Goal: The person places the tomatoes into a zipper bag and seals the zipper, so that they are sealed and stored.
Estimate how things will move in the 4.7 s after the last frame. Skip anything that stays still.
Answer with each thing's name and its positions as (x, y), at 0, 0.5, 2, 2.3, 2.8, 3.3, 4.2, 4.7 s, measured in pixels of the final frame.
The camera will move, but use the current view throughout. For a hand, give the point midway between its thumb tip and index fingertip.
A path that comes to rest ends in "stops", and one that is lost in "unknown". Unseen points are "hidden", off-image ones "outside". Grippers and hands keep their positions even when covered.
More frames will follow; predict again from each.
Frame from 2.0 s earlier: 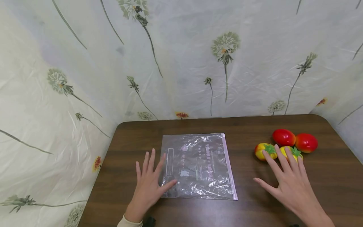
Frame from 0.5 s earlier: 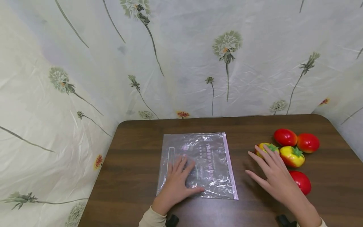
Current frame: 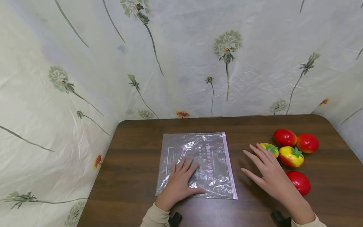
right hand: (249, 160) (244, 158) (236, 150) (234, 148) (232, 144) stops

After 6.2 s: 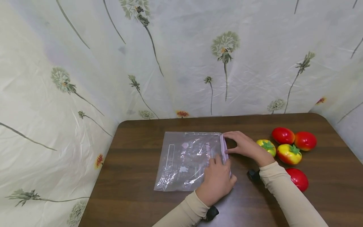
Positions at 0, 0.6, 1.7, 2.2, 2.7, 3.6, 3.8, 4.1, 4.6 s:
clear zipper bag with pink zipper: (194, 161) (193, 161) (192, 161) (192, 161) (192, 160) (188, 156) stops
left hand: (235, 166) (230, 165) (223, 164) (223, 164) (223, 164) (219, 161) stops
right hand: (229, 142) (229, 142) (228, 144) (228, 144) (229, 145) (256, 142) (262, 142) (268, 143) (270, 146)

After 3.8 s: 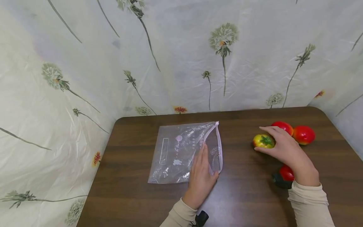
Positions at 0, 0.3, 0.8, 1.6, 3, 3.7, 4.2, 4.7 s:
yellow tomato with green leaves: (263, 143) (263, 143) (263, 143) (263, 143) (258, 140) (252, 140) (243, 139) (234, 139)
right hand: (261, 138) (267, 139) (268, 141) (267, 141) (263, 140) (256, 139) (248, 138) (240, 138)

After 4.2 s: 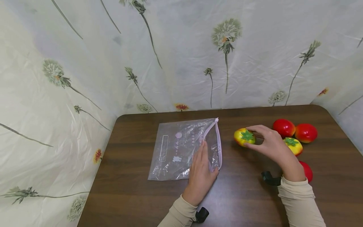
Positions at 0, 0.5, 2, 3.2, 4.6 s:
yellow tomato with green leaves: (245, 137) (236, 137) (216, 138) (212, 141) (204, 138)
right hand: (250, 137) (242, 136) (222, 136) (222, 140) (216, 140)

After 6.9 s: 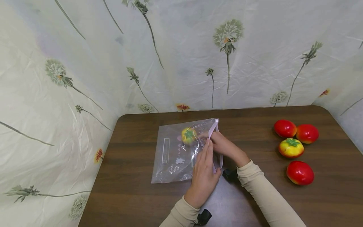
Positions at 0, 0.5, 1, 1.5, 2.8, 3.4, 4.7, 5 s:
right hand: (206, 140) (206, 140) (211, 139) (217, 142) (243, 149) (265, 151) (303, 168) (303, 169)

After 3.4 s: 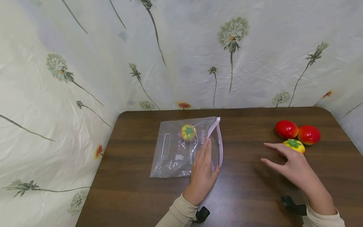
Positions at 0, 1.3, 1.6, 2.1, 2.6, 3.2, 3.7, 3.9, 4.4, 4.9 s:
red tomato: hidden (300, 173) (301, 173) (296, 172) (289, 169) (277, 164) (263, 159) (260, 158) (251, 155) (243, 150)
right hand: (266, 152) (304, 169) (304, 170) (299, 170) (293, 167) (282, 163) (267, 158) (264, 157) (256, 153) (247, 148)

